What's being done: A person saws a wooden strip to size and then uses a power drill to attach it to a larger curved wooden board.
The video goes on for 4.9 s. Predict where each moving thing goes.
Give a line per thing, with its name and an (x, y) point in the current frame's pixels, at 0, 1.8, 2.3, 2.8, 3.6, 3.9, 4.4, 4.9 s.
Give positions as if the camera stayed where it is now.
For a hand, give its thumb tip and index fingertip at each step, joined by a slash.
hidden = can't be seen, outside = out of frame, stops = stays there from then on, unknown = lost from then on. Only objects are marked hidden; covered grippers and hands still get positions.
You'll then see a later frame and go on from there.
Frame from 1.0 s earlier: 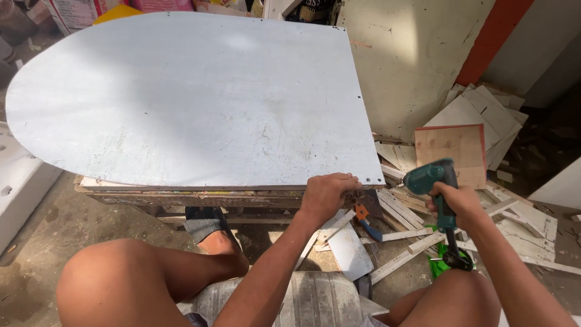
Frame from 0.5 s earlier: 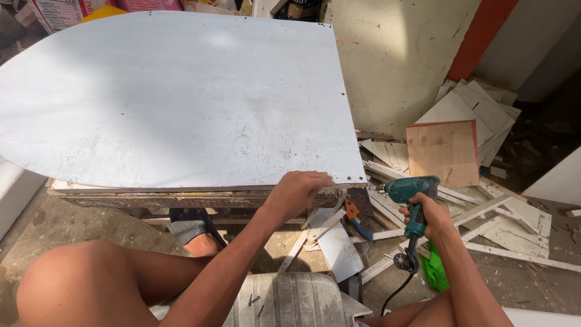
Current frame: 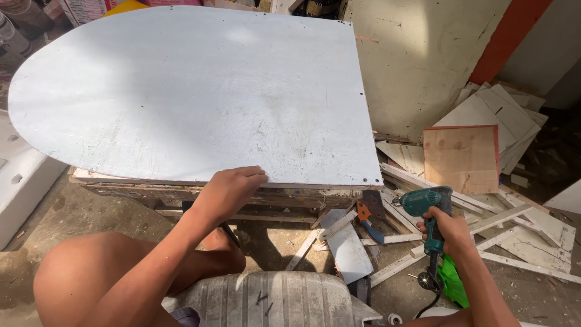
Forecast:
teal corded power drill: (429, 204) hidden (281, 118) (266, 127) (238, 123) (239, 118) (239, 111) (271, 120)
left hand: (256, 185)/(264, 182) (217, 185)/(217, 183) (210, 184)/(208, 184) (209, 182)/(207, 185) (212, 182)/(208, 186) (211, 183)/(208, 185) (202, 185)/(195, 188) (202, 187)/(198, 181)

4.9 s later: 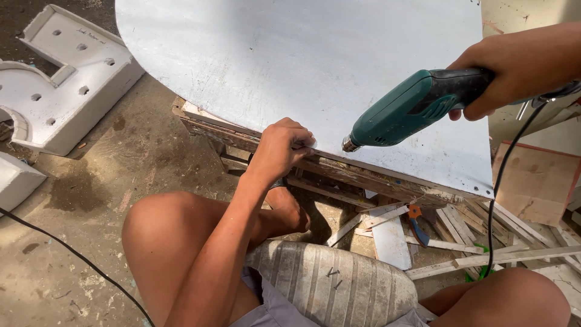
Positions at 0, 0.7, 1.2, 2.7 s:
teal corded power drill: (425, 102) (417, 95) (415, 88) (415, 81)
right hand: (465, 116)/(452, 115) (454, 113)/(457, 111) (450, 106)/(447, 102) (447, 99)/(439, 99)

